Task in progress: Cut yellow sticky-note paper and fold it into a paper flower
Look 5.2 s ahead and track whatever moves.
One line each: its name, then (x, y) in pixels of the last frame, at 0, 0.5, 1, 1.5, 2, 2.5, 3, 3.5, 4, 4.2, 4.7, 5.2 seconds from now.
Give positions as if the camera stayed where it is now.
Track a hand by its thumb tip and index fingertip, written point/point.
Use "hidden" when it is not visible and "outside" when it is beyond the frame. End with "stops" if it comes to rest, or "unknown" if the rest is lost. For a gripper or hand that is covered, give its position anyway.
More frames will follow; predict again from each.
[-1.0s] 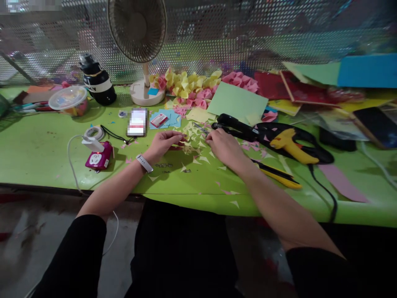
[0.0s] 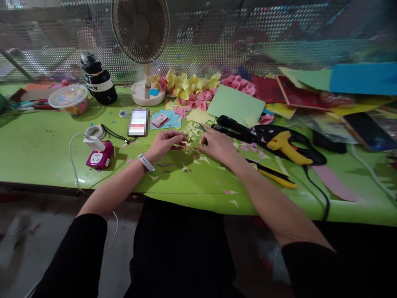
thin yellow paper strip: (187, 140) (187, 141) (186, 140) (187, 140) (185, 139) (186, 140) (189, 141) (189, 141) (193, 143) (193, 144) (194, 145) (199, 141)
left hand: (184, 136)/(185, 137) (185, 137)/(185, 138) (184, 136)/(185, 138) (184, 137)/(184, 138) (183, 136)/(184, 137) (184, 136)/(185, 137) (189, 140)/(188, 141) (187, 135)/(185, 140) (192, 141)/(190, 142) (192, 142)/(190, 143) (193, 144)/(190, 145) (191, 151)/(190, 153)
right hand: (200, 146)/(201, 146) (200, 149)/(203, 145) (205, 148)/(205, 146) (204, 149)/(204, 147) (197, 156)/(196, 151) (203, 143)/(199, 139) (191, 145)/(192, 138) (199, 143)/(196, 143) (193, 145)/(196, 149) (192, 148)/(195, 150) (192, 149)/(195, 151) (153, 131)/(152, 123)

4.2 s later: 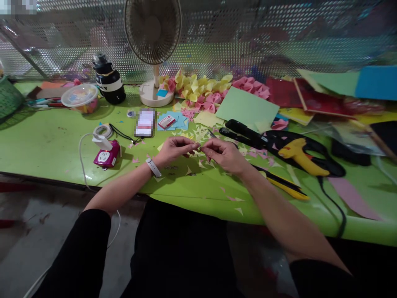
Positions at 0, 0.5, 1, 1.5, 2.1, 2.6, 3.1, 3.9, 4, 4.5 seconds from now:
left hand: (199, 146)/(197, 147) (199, 148)/(197, 149) (198, 156)/(196, 158) (196, 151)/(196, 153) (199, 145)/(195, 146) (201, 147)/(197, 147) (198, 146)/(197, 146) (201, 147)/(195, 148) stops
right hand: (198, 151)/(201, 153) (198, 153)/(201, 154) (159, 132)/(158, 123) (175, 128)/(175, 123) (201, 148)/(199, 150) (201, 150)/(200, 153) (201, 151)/(198, 154) stops

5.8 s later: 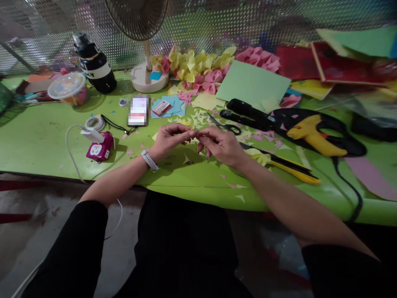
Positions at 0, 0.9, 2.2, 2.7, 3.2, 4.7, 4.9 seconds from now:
thin yellow paper strip: (197, 133) (197, 133) (199, 142) (197, 141) (200, 130) (196, 135) (197, 135)
left hand: (196, 134)/(191, 134) (197, 133)/(193, 134) (197, 140)/(194, 143) (196, 137)/(192, 141) (200, 136)/(200, 136) (198, 135)/(195, 136) (198, 135)/(194, 137)
right hand: (196, 139)/(191, 140) (195, 141)/(196, 141) (202, 154)/(205, 154) (197, 153)/(200, 152) (203, 129)/(206, 128) (195, 139)/(195, 141) (195, 140)/(196, 144)

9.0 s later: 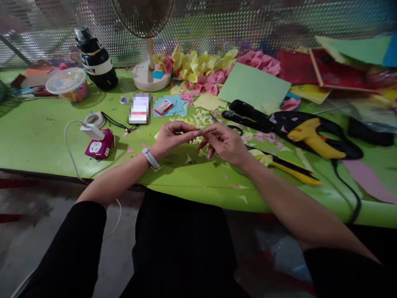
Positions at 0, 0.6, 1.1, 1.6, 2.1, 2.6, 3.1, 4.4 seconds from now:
thin yellow paper strip: (202, 132) (201, 135) (199, 133) (184, 110) (193, 126) (197, 134) (198, 137) (197, 138)
left hand: (200, 136)/(195, 134) (201, 135)/(196, 135) (201, 135)/(196, 134) (189, 114)/(183, 118) (194, 128)/(190, 128) (195, 137)/(195, 135) (196, 140)/(196, 140) (194, 137)/(200, 129)
right hand: (200, 139)/(200, 139) (199, 141)/(198, 140) (199, 140)/(196, 141) (208, 128)/(207, 131) (209, 128)/(206, 128) (199, 139)/(194, 133) (200, 139)/(195, 139) (200, 141)/(195, 143)

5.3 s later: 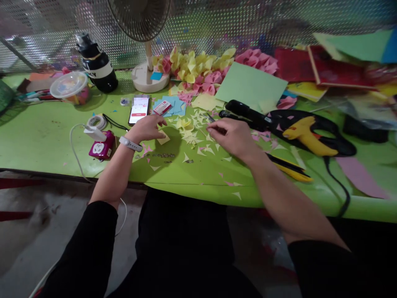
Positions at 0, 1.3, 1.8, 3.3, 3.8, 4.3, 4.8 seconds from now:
yellow hot glue gun: (305, 132) (305, 132) (305, 132) (334, 117) (256, 113) (220, 134) (218, 135)
small yellow paper piece: (163, 137) (186, 125) (185, 121) (181, 126) (183, 123) stops
left hand: (165, 136)/(166, 127) (182, 132)/(179, 126) (183, 124)/(177, 125) (187, 130)/(179, 129) (188, 129)/(180, 127) stops
right hand: (206, 130)/(203, 133) (196, 134)/(198, 131) (206, 130)/(204, 130) (309, 129)/(329, 121) (236, 130)/(243, 125) (208, 146)/(221, 144) (207, 145)/(220, 145)

